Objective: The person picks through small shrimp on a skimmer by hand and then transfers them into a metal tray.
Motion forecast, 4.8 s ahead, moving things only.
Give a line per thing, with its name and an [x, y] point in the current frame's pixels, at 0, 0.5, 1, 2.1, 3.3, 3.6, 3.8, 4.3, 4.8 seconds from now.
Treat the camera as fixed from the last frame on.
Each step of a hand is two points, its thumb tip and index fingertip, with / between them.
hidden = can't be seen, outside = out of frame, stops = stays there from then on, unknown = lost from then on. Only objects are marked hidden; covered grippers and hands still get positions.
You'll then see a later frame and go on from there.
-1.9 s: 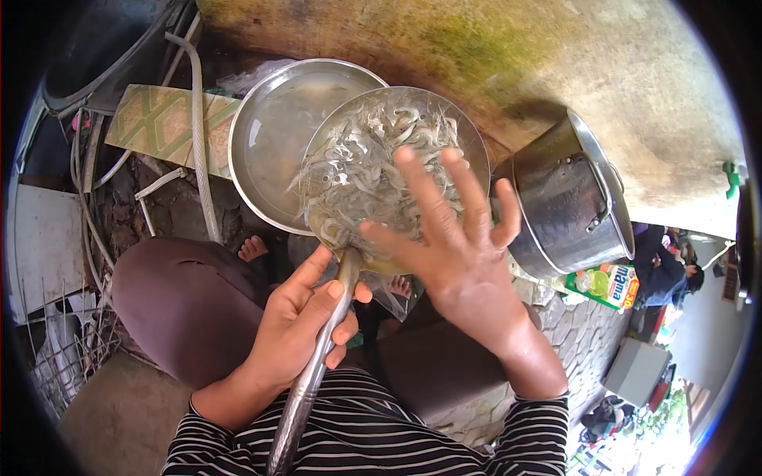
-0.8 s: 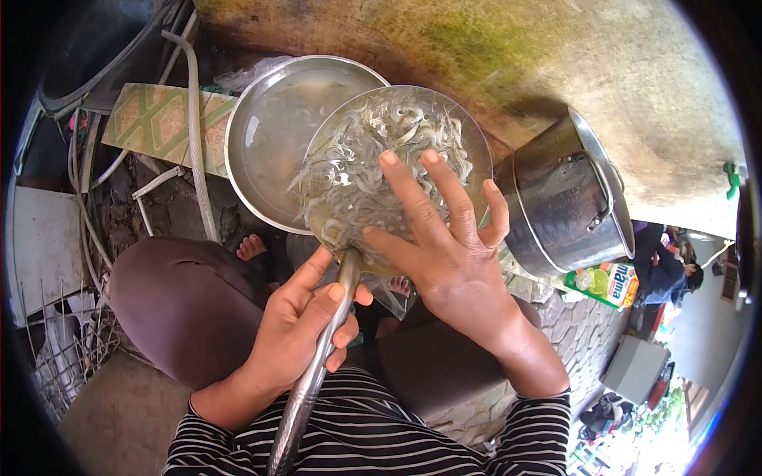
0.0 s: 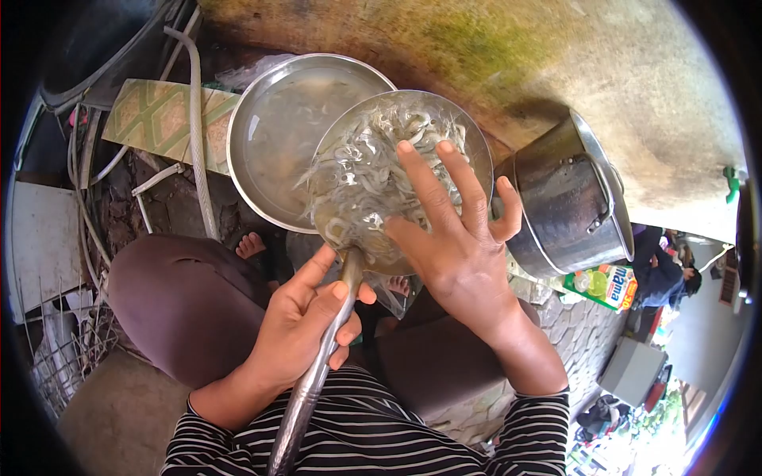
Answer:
long-handled perforated metal skimmer: [381, 213] [378, 213] [377, 210] hidden [370, 205] [367, 201] stops
pile of small grey shrimp: [385, 176] [388, 179] [384, 178] [368, 174] [370, 169] stops
right hand: [403, 228]/[409, 232] [499, 155]/[504, 146] [523, 117]/[507, 91] [383, 215]/[380, 207] [408, 200]/[409, 187] [422, 192]/[405, 180] [428, 218]/[395, 202] [456, 180]/[425, 163] [471, 179]/[437, 163]

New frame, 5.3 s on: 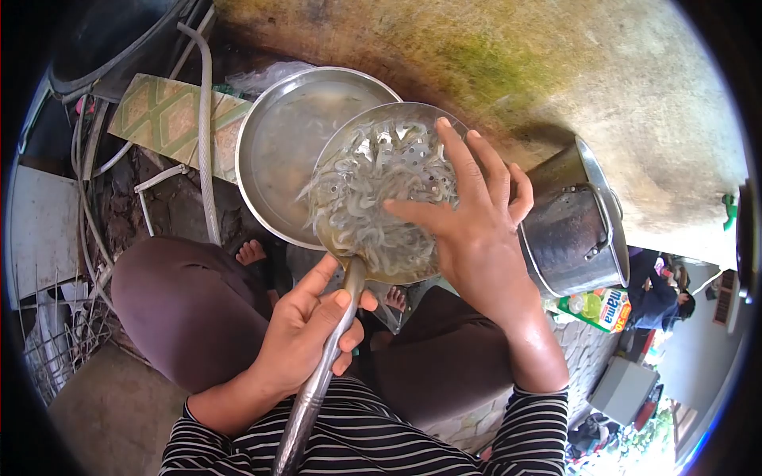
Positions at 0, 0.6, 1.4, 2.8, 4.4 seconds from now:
right hand: [459, 217]/[412, 199] [472, 199]/[447, 182] [462, 182]/[442, 170] [531, 157]/[544, 148] [486, 194]/[466, 157]

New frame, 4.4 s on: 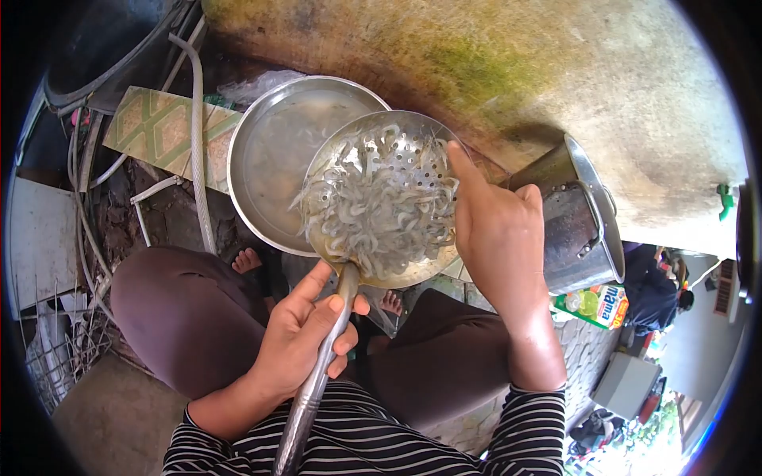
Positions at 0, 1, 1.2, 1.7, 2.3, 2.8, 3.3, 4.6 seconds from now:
right hand: [472, 196]/[450, 161] [474, 215]/[444, 201] [490, 211]/[459, 196] [469, 218]/[459, 208] [478, 218]/[458, 212] [465, 213]/[436, 190] [449, 236]/[421, 225] [454, 229]/[428, 214]

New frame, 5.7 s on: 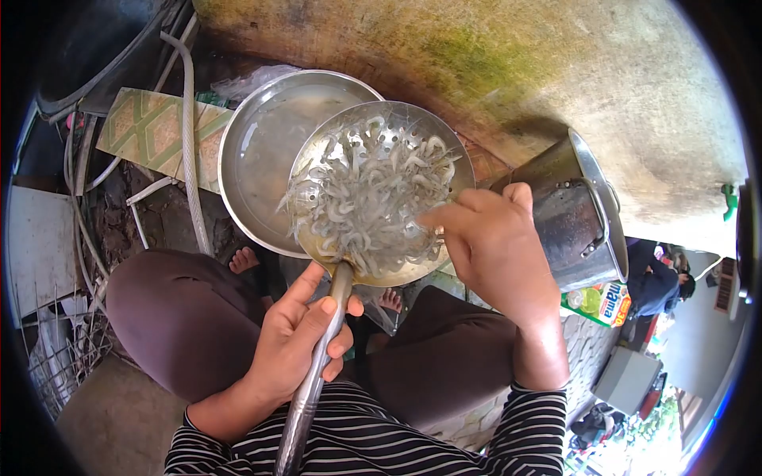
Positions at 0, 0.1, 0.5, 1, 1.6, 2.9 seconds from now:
right hand: [452, 233]/[433, 226] [451, 219]/[436, 211] [438, 195]/[437, 182] [436, 194]/[436, 178] [466, 182]/[469, 182] [445, 197]/[455, 200]

